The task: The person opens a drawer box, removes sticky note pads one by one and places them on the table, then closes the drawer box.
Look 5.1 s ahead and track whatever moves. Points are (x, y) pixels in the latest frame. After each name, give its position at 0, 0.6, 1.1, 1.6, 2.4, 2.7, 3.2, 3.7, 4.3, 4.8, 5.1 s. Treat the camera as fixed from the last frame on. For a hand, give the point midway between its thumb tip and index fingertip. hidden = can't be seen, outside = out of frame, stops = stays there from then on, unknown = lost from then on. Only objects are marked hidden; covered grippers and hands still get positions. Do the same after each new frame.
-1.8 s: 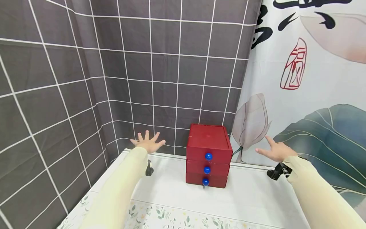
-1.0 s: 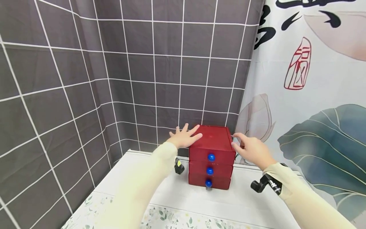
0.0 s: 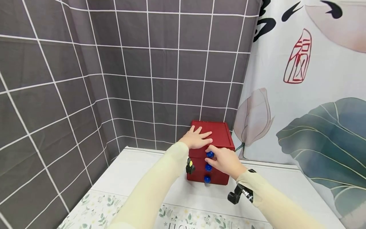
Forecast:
red drawer with blue knob: (210, 153) (210, 154) (210, 155) (211, 157) (211, 160) (211, 162) (211, 163) (212, 165) (212, 166) stops
right hand: (209, 158) (208, 155) (209, 158) (209, 160) (210, 164) (210, 165) (210, 167) (211, 169) (211, 170) (211, 174) (210, 173)

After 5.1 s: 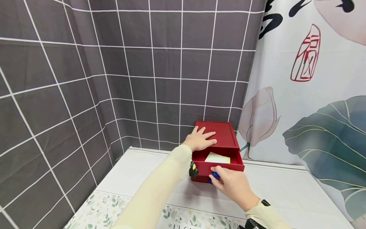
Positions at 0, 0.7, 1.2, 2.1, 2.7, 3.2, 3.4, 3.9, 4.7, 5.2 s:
pale green sticky note pad: (217, 159) (217, 159) (217, 159) (210, 156) (214, 152) (222, 147) (228, 142) (244, 136) (255, 155) (255, 164)
right hand: (214, 175) (228, 153) (222, 165) (222, 165) (228, 156) (236, 146) (243, 142) (259, 138) (269, 156) (265, 165)

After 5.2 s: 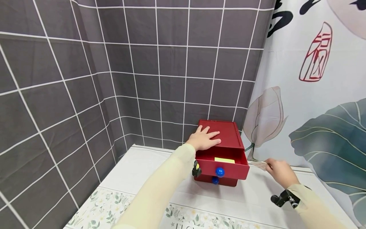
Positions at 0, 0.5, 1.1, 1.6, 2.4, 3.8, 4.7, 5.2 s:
pale green sticky note pad: (261, 165) (258, 172) (257, 177) (256, 179) stops
bright yellow-green sticky note pad: (225, 160) (225, 160) (225, 160) (225, 160) (225, 160) (225, 160) (217, 159) (216, 158)
right hand: (270, 166) (267, 174) (263, 184) (262, 187) (262, 159) (226, 165) stops

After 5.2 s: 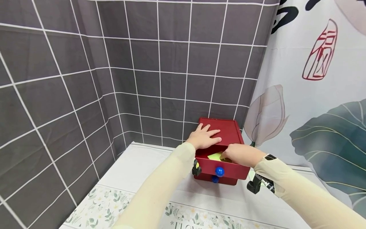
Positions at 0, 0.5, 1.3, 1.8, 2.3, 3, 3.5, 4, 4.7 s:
bright yellow-green sticky note pad: (217, 156) (216, 156) (219, 153) (222, 151) (230, 146) (250, 137) (260, 143) (265, 151) (260, 165)
right hand: (228, 164) (227, 165) (231, 158) (237, 152) (244, 145) (267, 139) (277, 145) (274, 156) (268, 169)

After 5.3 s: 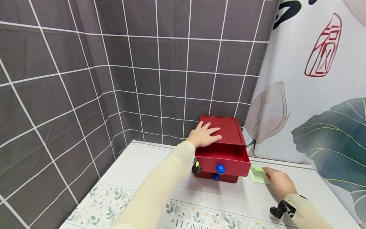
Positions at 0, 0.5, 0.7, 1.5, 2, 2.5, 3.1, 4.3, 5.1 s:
red drawer with blue knob: (222, 167) (222, 167) (222, 167) (222, 167) (222, 167) (222, 167) (222, 167) (221, 160) (220, 155)
bright yellow-green sticky note pad: (260, 169) (259, 174) (259, 174) (259, 175) (259, 175) (265, 175) stops
right hand: (268, 173) (267, 181) (267, 183) (266, 180) (267, 180) (270, 166) (253, 159) (245, 154) (242, 151)

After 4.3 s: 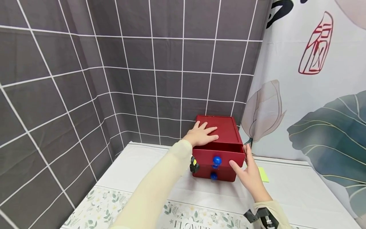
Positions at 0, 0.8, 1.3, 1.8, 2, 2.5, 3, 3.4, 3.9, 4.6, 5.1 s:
red drawer with blue knob: (218, 159) (217, 154) (217, 152) stops
right hand: (242, 152) (239, 149) (238, 148) (238, 147) (238, 148) (238, 157) (219, 164) (215, 167) (216, 168) (217, 172) (217, 176)

